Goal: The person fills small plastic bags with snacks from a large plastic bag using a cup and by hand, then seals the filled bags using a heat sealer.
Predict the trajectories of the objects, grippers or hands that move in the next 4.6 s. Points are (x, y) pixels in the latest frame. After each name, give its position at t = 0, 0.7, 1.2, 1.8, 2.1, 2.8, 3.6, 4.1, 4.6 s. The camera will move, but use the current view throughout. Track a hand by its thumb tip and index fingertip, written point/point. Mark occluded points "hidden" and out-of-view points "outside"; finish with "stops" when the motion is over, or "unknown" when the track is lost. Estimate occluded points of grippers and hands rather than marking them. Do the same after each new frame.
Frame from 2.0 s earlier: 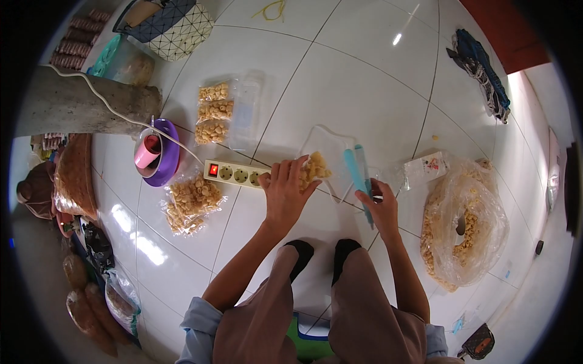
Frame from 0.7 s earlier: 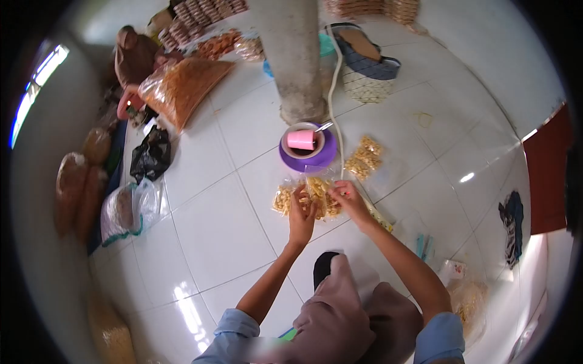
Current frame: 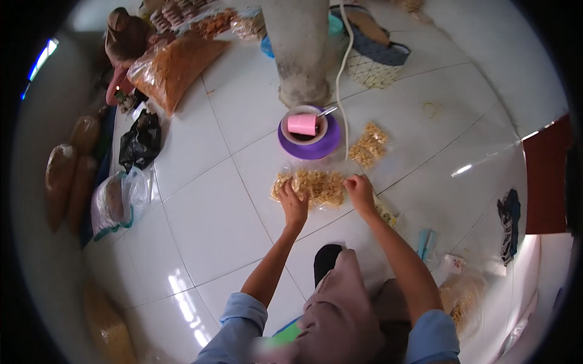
small clear plastic bag: hidden hidden hidden (446, 260) (444, 262) (477, 269) (500, 332) (501, 329) (495, 326)
left hand: (307, 190)/(293, 176) (497, 293)/(508, 279) (469, 298)/(472, 295) (439, 263)/(446, 254) (439, 263)/(445, 253) (485, 266)/(489, 255) (512, 328)/(509, 324) (511, 323)/(511, 317) (505, 325)/(507, 319)
right hand: (346, 181)/(350, 182) (487, 326)/(485, 325) (456, 324)/(457, 322) (441, 269)/(450, 266) (443, 269)/(448, 267) (472, 272)/(467, 267) (509, 331)/(511, 330) (511, 327)/(515, 328) (503, 328)/(508, 323)

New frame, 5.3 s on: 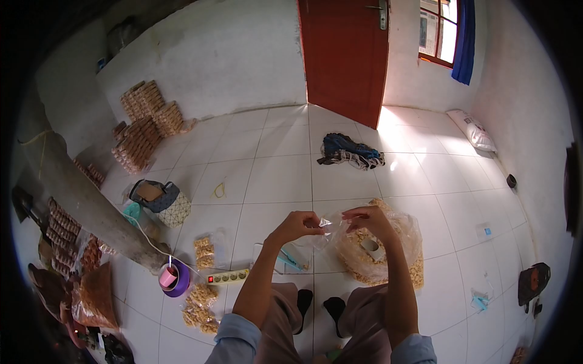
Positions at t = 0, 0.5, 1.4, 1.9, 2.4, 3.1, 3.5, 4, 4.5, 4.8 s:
small clear plastic bag: (330, 229) (328, 229) (335, 230) (357, 233) (354, 255) (340, 264) (340, 261) (340, 260) (345, 247) (354, 237)
white scoop cup: (372, 248) (372, 248) (372, 248) (372, 248) (368, 247) (362, 261) (354, 258) (361, 250) (365, 246) (376, 225)
left hand: (324, 231)/(320, 226) (318, 223)/(311, 221) (332, 225)/(332, 214) (363, 234)/(362, 225) (354, 257)/(355, 252) (341, 268)/(342, 261) (342, 265)/(340, 255) (343, 265)/(340, 253) (348, 255)/(343, 238) (355, 244)/(352, 226)
right hand: (350, 221)/(344, 215) (360, 214)/(355, 210) (347, 219)/(343, 213) (386, 237)/(386, 233) (375, 255)/(379, 240) (366, 264)/(362, 254) (359, 265)/(358, 250) (366, 253)/(362, 243) (372, 254)/(369, 238) (385, 234)/(381, 215)

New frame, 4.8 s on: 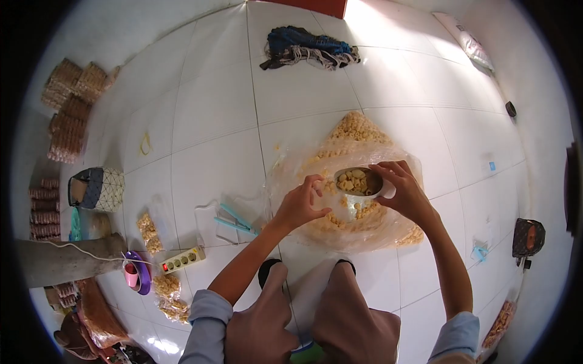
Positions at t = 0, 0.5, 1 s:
small clear plastic bag: (324, 200) (337, 195) (348, 184)
white scoop cup: (362, 182) (361, 186) (395, 177)
left hand: (329, 212)/(320, 181) (342, 203)/(337, 172) (359, 193)/(343, 158)
right hand: (379, 200)/(373, 167) (388, 195)/(375, 165) (428, 175)/(411, 143)

